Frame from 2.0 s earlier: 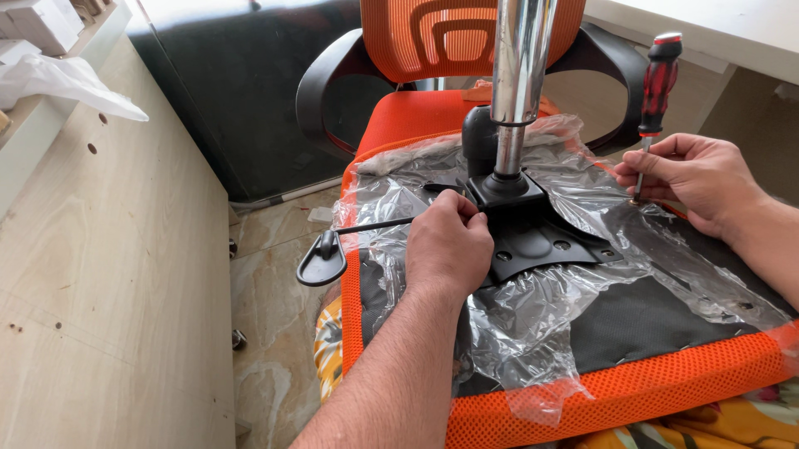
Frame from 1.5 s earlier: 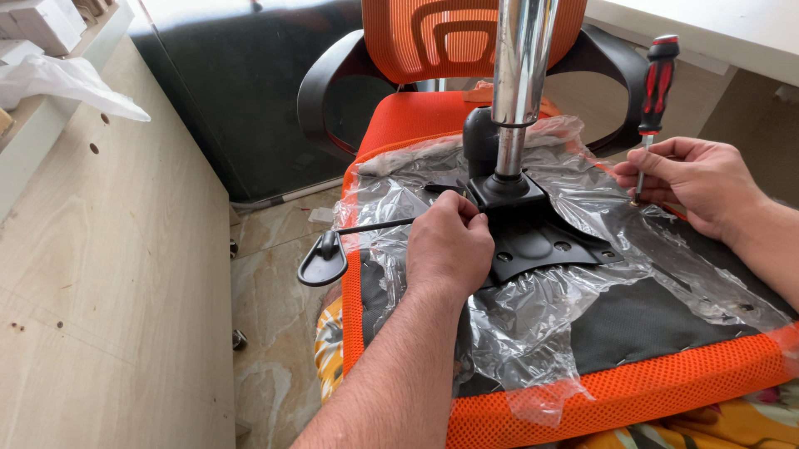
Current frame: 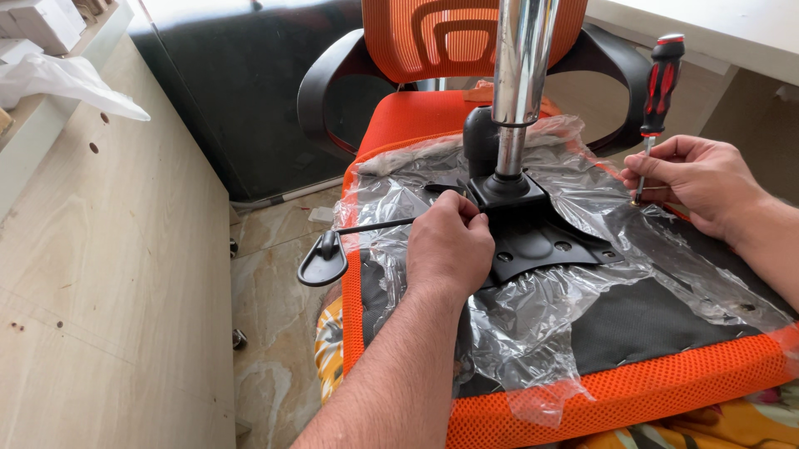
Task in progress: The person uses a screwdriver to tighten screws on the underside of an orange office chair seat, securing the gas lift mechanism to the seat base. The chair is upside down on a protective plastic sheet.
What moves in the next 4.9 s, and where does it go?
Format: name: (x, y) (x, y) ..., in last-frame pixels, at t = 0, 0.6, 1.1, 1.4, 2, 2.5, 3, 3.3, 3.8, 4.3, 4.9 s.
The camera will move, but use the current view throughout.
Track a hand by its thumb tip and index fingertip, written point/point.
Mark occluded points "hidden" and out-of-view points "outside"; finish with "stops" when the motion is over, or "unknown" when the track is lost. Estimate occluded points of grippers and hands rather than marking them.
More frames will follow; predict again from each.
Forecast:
red and black screwdriver: (653, 121) (633, 129) (601, 158) (593, 176) (570, 200) (570, 200) (570, 200) (570, 200) (570, 200) (570, 200) (585, 198)
right hand: (637, 160)/(641, 163) (626, 165)/(628, 166) (621, 166)/(622, 179) (612, 182)/(616, 185) (633, 182)/(628, 178) (635, 198)/(627, 179) (631, 201)/(634, 183) (633, 199)/(631, 180) (639, 201)/(632, 182) (611, 190)/(602, 178) (585, 213)/(598, 182)

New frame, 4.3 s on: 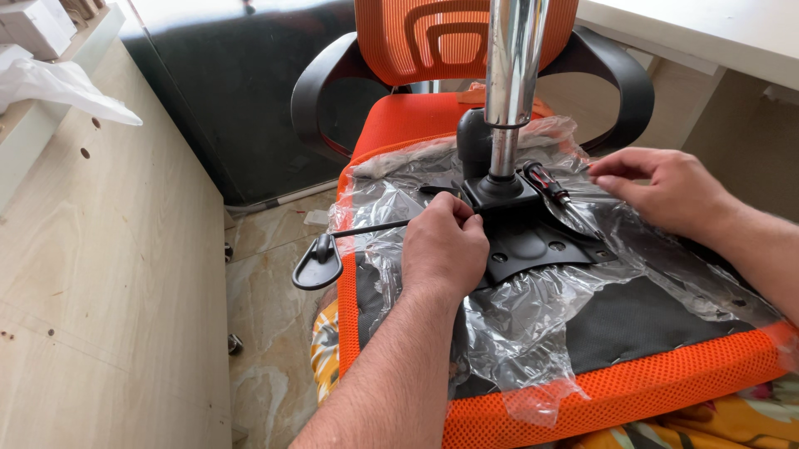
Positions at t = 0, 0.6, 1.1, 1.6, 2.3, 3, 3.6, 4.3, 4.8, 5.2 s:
red and black screwdriver: (563, 200) (577, 196) (599, 180) (703, 133) (674, 121) (669, 123) (651, 121) (657, 122) (668, 124) (666, 120)
right hand: (602, 188)/(593, 177) (577, 211)/(589, 180) (610, 177)/(605, 171) (681, 148)/(686, 138) (658, 148)/(656, 123) (656, 149)/(654, 123) (643, 154)/(629, 159) (641, 157)/(635, 161) (649, 150)/(648, 129) (672, 122)/(644, 127)

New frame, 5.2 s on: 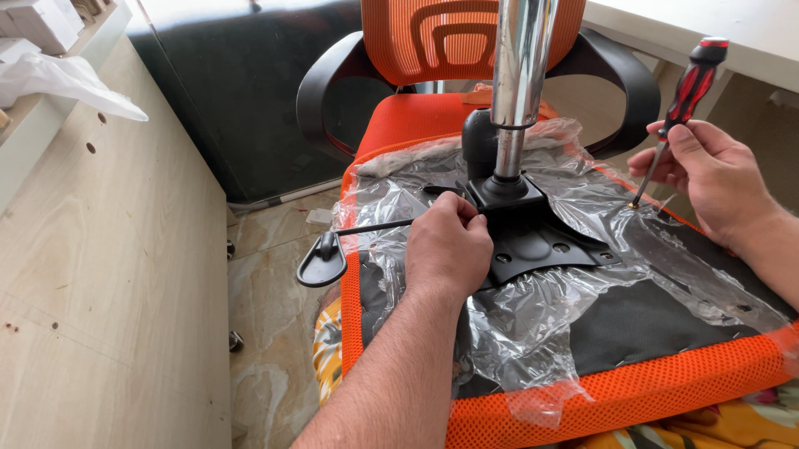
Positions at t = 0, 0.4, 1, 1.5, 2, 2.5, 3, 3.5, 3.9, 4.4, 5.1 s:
red and black screwdriver: (673, 125) (669, 123) (673, 125) (676, 127) (673, 129) (680, 128) (676, 127) (668, 125) (671, 127) (675, 125) (694, 123)
right hand: (679, 127)/(651, 131) (674, 128)/(648, 135) (670, 135)/(657, 135) (657, 140)/(660, 137) (649, 141)/(653, 145) (659, 136)/(658, 143) (657, 135)/(652, 145) (644, 138)/(647, 146) (648, 133)/(644, 148) (656, 132)/(643, 141) (675, 125)/(667, 137)

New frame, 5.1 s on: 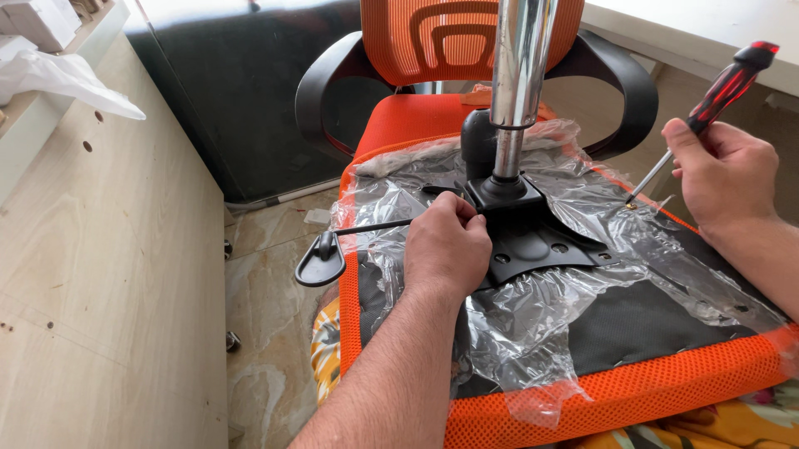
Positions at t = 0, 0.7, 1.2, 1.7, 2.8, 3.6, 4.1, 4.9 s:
red and black screwdriver: (694, 125) (678, 131) (662, 127) (636, 149) (611, 161) (608, 167) (610, 171) (610, 174)
left hand: (478, 220)/(470, 221) (472, 212)/(464, 211) (462, 213)/(449, 202) (468, 218)/(459, 212) (475, 220)/(467, 217) (459, 205)/(455, 200) stops
right hand: (675, 126)/(666, 139) (657, 128)/(683, 124) (648, 117)/(649, 115) (658, 109)/(638, 136) (625, 134)/(623, 150) (657, 137)/(647, 142) (656, 141)/(653, 150) (659, 147)/(653, 155)

